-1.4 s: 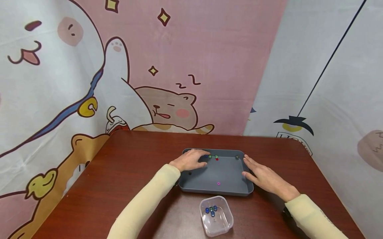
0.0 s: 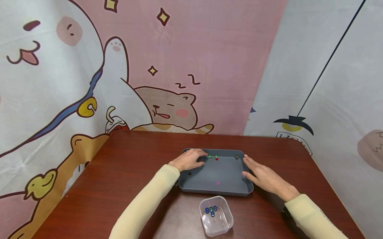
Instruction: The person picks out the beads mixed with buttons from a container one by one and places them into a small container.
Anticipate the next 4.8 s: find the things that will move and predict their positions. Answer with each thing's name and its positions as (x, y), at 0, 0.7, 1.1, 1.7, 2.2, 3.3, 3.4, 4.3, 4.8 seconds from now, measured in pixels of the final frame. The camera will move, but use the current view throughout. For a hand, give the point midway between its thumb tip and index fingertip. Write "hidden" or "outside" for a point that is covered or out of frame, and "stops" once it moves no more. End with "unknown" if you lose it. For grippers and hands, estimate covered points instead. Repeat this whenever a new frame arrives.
blue glass bead: hidden hidden hidden hidden hidden (214, 173) (216, 175) (220, 204) (217, 216)
left hand: (210, 160) (210, 161) (209, 163) (209, 163) (209, 164) (220, 175) (221, 177) (224, 207) (221, 218)

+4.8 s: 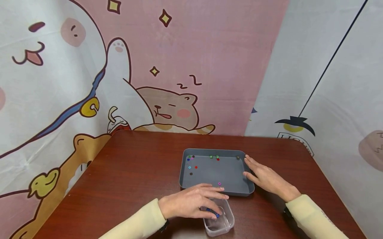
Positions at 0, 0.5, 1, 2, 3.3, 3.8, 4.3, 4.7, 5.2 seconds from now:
blue glass bead: (218, 216) (220, 208) stops
left hand: (222, 218) (221, 211) (215, 177) (218, 161) (217, 160) (216, 160) (216, 162) (216, 163) (214, 164)

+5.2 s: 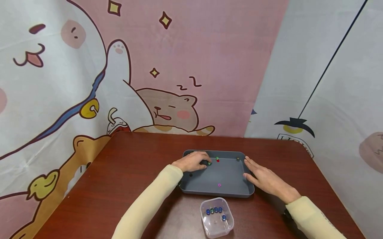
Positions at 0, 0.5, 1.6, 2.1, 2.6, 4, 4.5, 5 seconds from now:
green glass bead: (209, 163) (207, 166) (209, 167) (211, 166) (209, 172) (216, 212) (214, 216) (217, 214)
left hand: (214, 166) (212, 168) (214, 168) (215, 168) (214, 174) (221, 214) (219, 218) (212, 187)

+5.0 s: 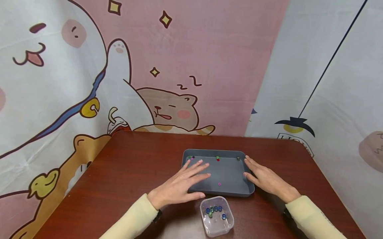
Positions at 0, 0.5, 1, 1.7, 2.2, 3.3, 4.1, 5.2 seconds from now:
left hand: (212, 186) (195, 168) (194, 171) unknown
right hand: (250, 169) (250, 169) (249, 167) (243, 160) (243, 161) (244, 162) (244, 160) (239, 160)

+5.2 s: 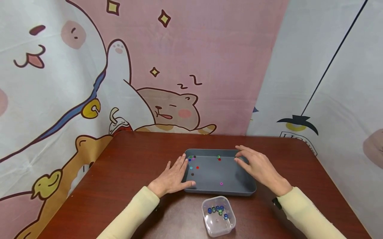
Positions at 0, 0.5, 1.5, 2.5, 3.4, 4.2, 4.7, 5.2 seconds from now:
dark green glass bead: (236, 158) (230, 166) (223, 192) (219, 207) hidden (217, 214) stops
right hand: (240, 160) (234, 170) (226, 195) (223, 211) (226, 187) (223, 161) (222, 160) (221, 157)

